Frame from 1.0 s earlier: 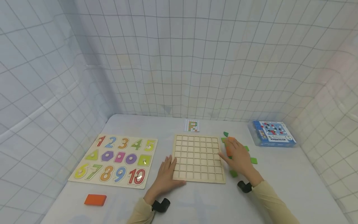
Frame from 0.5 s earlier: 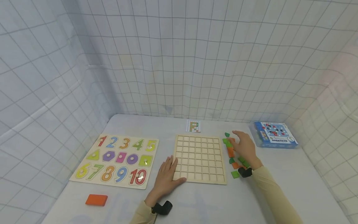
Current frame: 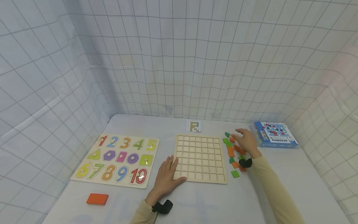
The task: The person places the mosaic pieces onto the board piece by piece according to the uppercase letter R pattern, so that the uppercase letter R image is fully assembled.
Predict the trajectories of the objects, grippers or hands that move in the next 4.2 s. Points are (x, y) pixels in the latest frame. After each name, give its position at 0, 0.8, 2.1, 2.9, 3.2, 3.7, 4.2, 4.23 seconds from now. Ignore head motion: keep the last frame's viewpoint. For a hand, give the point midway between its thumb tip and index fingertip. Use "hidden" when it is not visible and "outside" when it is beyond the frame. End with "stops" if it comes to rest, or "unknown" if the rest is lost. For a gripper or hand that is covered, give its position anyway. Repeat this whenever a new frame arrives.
orange square mosaic tile: (232, 140) (233, 139) (233, 139) (212, 139) (200, 140) (194, 143) stops
right hand: (227, 133) (226, 135) (226, 139) (206, 138) (194, 140) (187, 143) stops

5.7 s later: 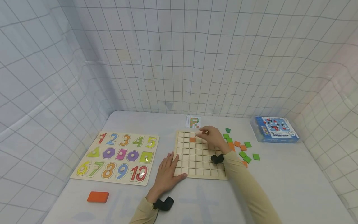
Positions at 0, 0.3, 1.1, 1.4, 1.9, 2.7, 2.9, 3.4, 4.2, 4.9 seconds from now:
green square mosaic tile: (226, 136) (226, 136) (226, 136) (226, 136) (226, 136) (226, 136) (225, 134) (224, 132) (199, 136) (193, 144)
right hand: (192, 133) (201, 129) (218, 129) (219, 131) (220, 134) (220, 135) (220, 134) (217, 132) (195, 137) (187, 143)

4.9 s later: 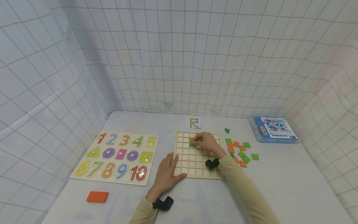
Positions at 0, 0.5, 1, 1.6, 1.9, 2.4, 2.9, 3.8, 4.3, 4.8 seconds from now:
right hand: (187, 143) (187, 144) (187, 145) (187, 145) (192, 139) (213, 130) (228, 131) (229, 140) (229, 143) (229, 144)

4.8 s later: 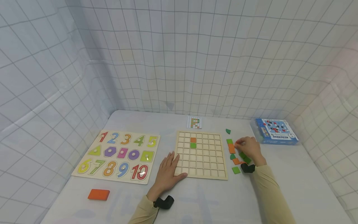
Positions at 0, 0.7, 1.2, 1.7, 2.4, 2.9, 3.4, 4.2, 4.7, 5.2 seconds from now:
orange square mosaic tile: (237, 144) (235, 144) (212, 141) (196, 148) (193, 150) stops
right hand: (230, 144) (227, 143) (205, 142) (190, 147) (187, 150) (187, 150) (187, 151) (194, 146) (216, 133) (223, 134)

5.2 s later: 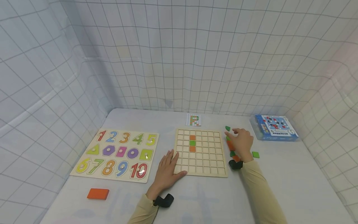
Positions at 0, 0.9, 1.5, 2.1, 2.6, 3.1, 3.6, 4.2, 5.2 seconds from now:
green square mosaic tile: (228, 139) (228, 138) (229, 137) (229, 137) (228, 136) (215, 136) (198, 145) (192, 154) (193, 155)
right hand: (223, 131) (222, 137) (223, 138) (222, 137) (222, 136) (210, 137) (193, 148) (187, 154) (188, 155)

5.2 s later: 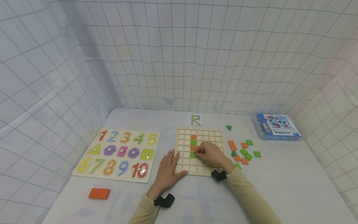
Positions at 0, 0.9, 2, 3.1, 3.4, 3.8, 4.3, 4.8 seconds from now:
orange square mosaic tile: (231, 143) hidden (231, 142) (231, 141) (229, 140) (219, 140) (202, 150) (195, 160)
right hand: (189, 155) (207, 138) (224, 138) (224, 141) (221, 140) (212, 141) (197, 150) (189, 159)

